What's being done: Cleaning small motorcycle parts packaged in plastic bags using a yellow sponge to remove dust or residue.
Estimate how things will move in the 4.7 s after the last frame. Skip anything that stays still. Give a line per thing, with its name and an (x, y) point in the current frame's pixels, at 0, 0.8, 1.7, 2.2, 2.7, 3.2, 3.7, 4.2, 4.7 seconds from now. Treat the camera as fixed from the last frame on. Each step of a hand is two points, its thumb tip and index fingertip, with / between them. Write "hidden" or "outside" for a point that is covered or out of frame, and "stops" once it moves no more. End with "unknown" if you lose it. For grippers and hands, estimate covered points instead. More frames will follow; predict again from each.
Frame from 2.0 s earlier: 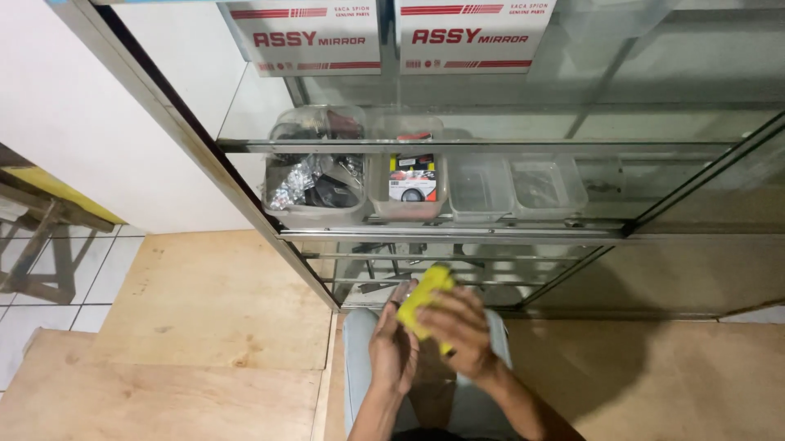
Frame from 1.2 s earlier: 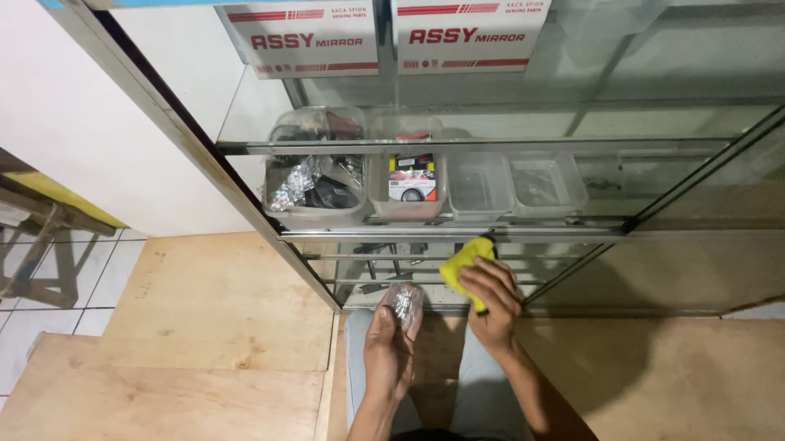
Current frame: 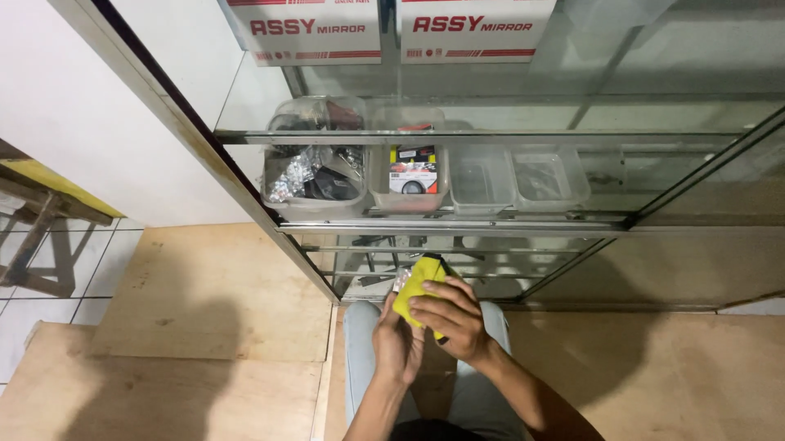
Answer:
yellow sponge cloth with black edge: (420, 289) (455, 259) (490, 289) (493, 293) (479, 303) (458, 313) (465, 315) (446, 316) (462, 287)
small clear bag of metal parts: (402, 281) (407, 299) hidden hidden (469, 171) stops
small clear bag of metal parts: (293, 175) (293, 175) (293, 175) (293, 175) (293, 175) (295, 172) (297, 168) (393, 290) (401, 308)
left hand: (400, 302)/(407, 289) (385, 307)/(402, 285) (391, 154)/(380, 132) (465, 160)/(476, 144) (417, 181)/(425, 159) (278, 164)/(273, 159) (311, 168)/(305, 151) (376, 292)/(385, 269) (384, 313)/(394, 290)
right hand: (415, 316)/(410, 314) (455, 269)/(448, 269) (494, 308)/(492, 291) (499, 315)/(497, 294) (487, 322)/(482, 304) (470, 333)/(462, 316) (477, 333)/(469, 315) (450, 339)/(445, 338) (461, 300)/(459, 301)

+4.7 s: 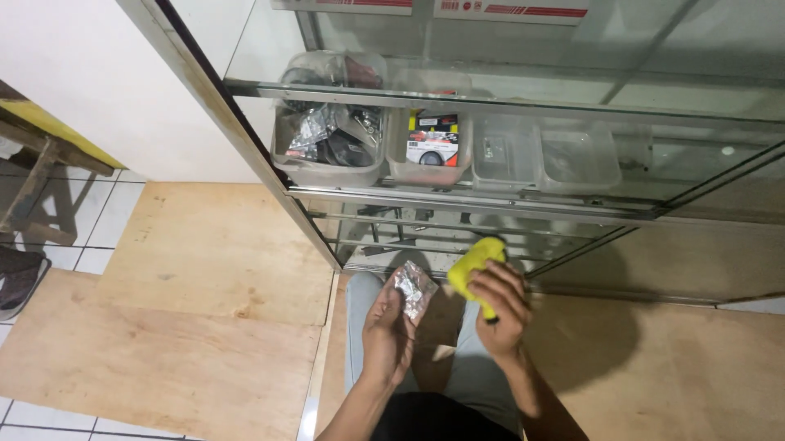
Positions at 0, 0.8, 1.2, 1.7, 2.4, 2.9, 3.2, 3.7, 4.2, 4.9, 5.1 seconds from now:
yellow sponge cloth with black edge: (475, 269) (444, 290) (417, 309) (432, 304) (490, 252) (487, 253) (461, 283) (489, 258) (489, 250) (449, 309) (490, 258)
small clear bag of metal parts: (412, 289) (409, 295) (404, 287) (414, 287) (432, 300) (437, 300) (437, 309) (441, 302) (450, 304) (427, 286) (433, 295)
left hand: (394, 293)/(404, 269) (412, 316)/(417, 287) (414, 317)/(415, 280) (422, 313)/(428, 279) (429, 321)/(435, 281) (434, 321)/(443, 282) (435, 321)/(441, 285) (436, 324)/(442, 284) (440, 328)/(454, 286) (428, 315)/(439, 280) (430, 317)/(434, 276)
right hand: (472, 283)/(470, 284) (433, 315)/(438, 311) (420, 333)/(410, 328) (433, 332)/(425, 327) (487, 263)/(485, 254) (490, 266)/(484, 262) (452, 306)/(456, 301) (487, 272)/(484, 268) (488, 262)/(484, 261) (442, 335)/(443, 335) (488, 274)/(487, 273)

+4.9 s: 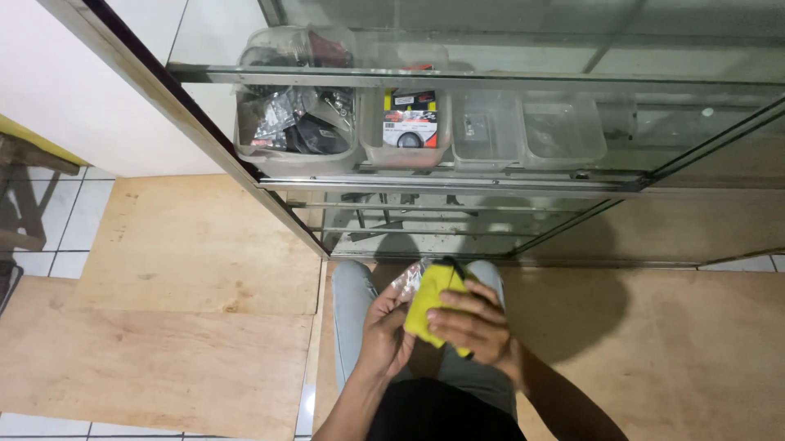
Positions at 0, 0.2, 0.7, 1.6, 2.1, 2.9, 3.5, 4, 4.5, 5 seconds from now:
yellow sponge cloth with black edge: (434, 301) (474, 246) (475, 261) (455, 263) (425, 297) (475, 250) (429, 290) (450, 269) (458, 250) (471, 248)
small clear bag of metal parts: (410, 281) (417, 289) (411, 283) (411, 283) (404, 276) (424, 294) (404, 282) (416, 290) (414, 274) (410, 270)
left hand: (413, 310)/(422, 272) (414, 311)/(417, 269) (411, 306)/(411, 268) (416, 304)/(415, 263) (416, 304)/(414, 267) (421, 313)/(423, 274) (418, 313)/(415, 272) (419, 304)/(420, 268) (413, 295)/(417, 261) (412, 293)/(410, 252)
right hand: (428, 327)/(429, 328) (473, 262)/(471, 262) (480, 287)/(474, 280) (452, 279)/(457, 271) (418, 326)/(421, 319) (466, 271)/(463, 267) (426, 318)/(423, 311) (433, 290)/(445, 280) (460, 262)/(458, 260) (473, 263)/(470, 261)

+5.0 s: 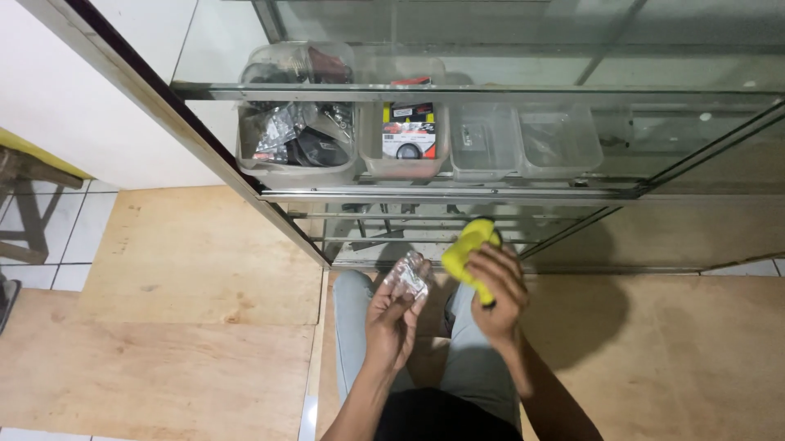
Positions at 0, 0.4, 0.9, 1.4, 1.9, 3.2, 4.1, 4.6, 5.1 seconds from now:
yellow sponge cloth with black edge: (469, 254) (466, 252) (443, 274) (423, 276) (467, 295) (453, 249) (451, 254) (450, 263) (434, 287)
small clear bag of metal parts: (408, 277) (410, 279) (409, 277) (412, 286) (415, 296) (400, 287) (404, 293) (413, 291) (408, 306)
left hand: (411, 299)/(408, 258) (412, 301)/(413, 264) (414, 303)/(413, 262) (412, 302)/(413, 267) (406, 291)/(415, 288) (380, 287)/(400, 285) (392, 300)/(404, 273) (397, 286)/(417, 275) (396, 293)/(417, 286)
right hand: (471, 269)/(468, 266) (465, 266)/(464, 265) (427, 301)/(440, 288) (416, 302)/(417, 296) (482, 292)/(475, 287) (453, 262)/(455, 261) (452, 269)/(446, 266) (453, 278)/(450, 278) (423, 309)/(431, 302)

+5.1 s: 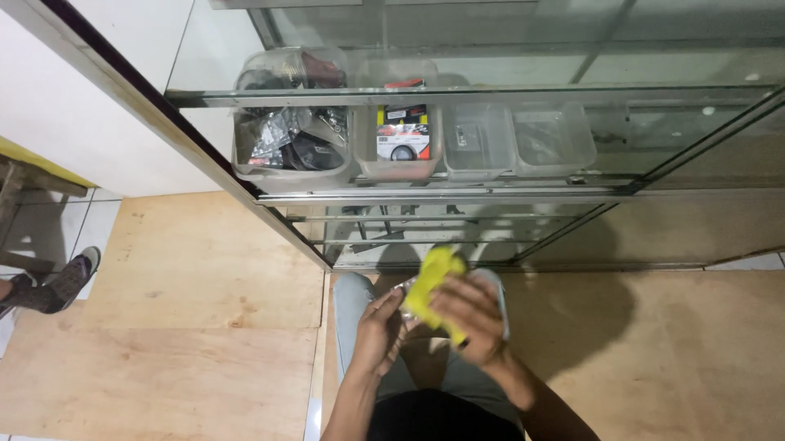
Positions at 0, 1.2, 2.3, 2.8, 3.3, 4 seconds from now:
yellow sponge cloth with black edge: (434, 288) (457, 261) (431, 291) (422, 295) (430, 287) (449, 274)
small clear bag of metal parts: (408, 306) (411, 294) (401, 293) (404, 301) (406, 309) (399, 288)
left hand: (396, 294)/(417, 286) (386, 289)/(410, 282) (416, 313)/(420, 274) (422, 322)/(424, 286) (418, 316)/(420, 281) (382, 294)/(397, 271)
right hand: (423, 309)/(430, 303) (458, 277)/(454, 277) (427, 315)/(429, 314) (414, 321)/(417, 317) (427, 305)/(428, 305) (442, 295)/(446, 293)

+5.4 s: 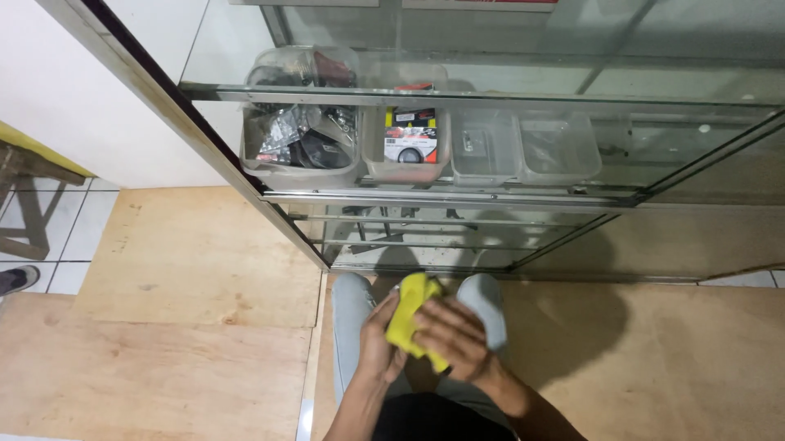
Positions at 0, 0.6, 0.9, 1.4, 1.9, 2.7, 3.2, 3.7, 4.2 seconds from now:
yellow sponge cloth with black edge: (415, 315) (420, 296) (431, 287) (423, 313) (421, 319) (440, 290) (423, 304) (426, 313) (419, 318)
small clear bag of metal parts: hidden (400, 291) (411, 312) hidden hidden (408, 306) (407, 299) (406, 292) (399, 287)
left hand: (393, 298)/(412, 290) (390, 298)/(411, 293) (393, 296)/(415, 295) (393, 292)/(416, 302) (399, 295)/(420, 300) (398, 313)/(413, 297) (422, 334)/(431, 311) (397, 303)/(410, 304) (391, 301)/(403, 301)
right hand: (412, 338)/(415, 334) (414, 318)/(416, 315) (421, 308)/(423, 302) (412, 333)/(410, 336) (414, 340)/(413, 341) (434, 310)/(436, 312) (417, 330)/(415, 327) (419, 339)/(417, 338) (413, 340)/(412, 341)

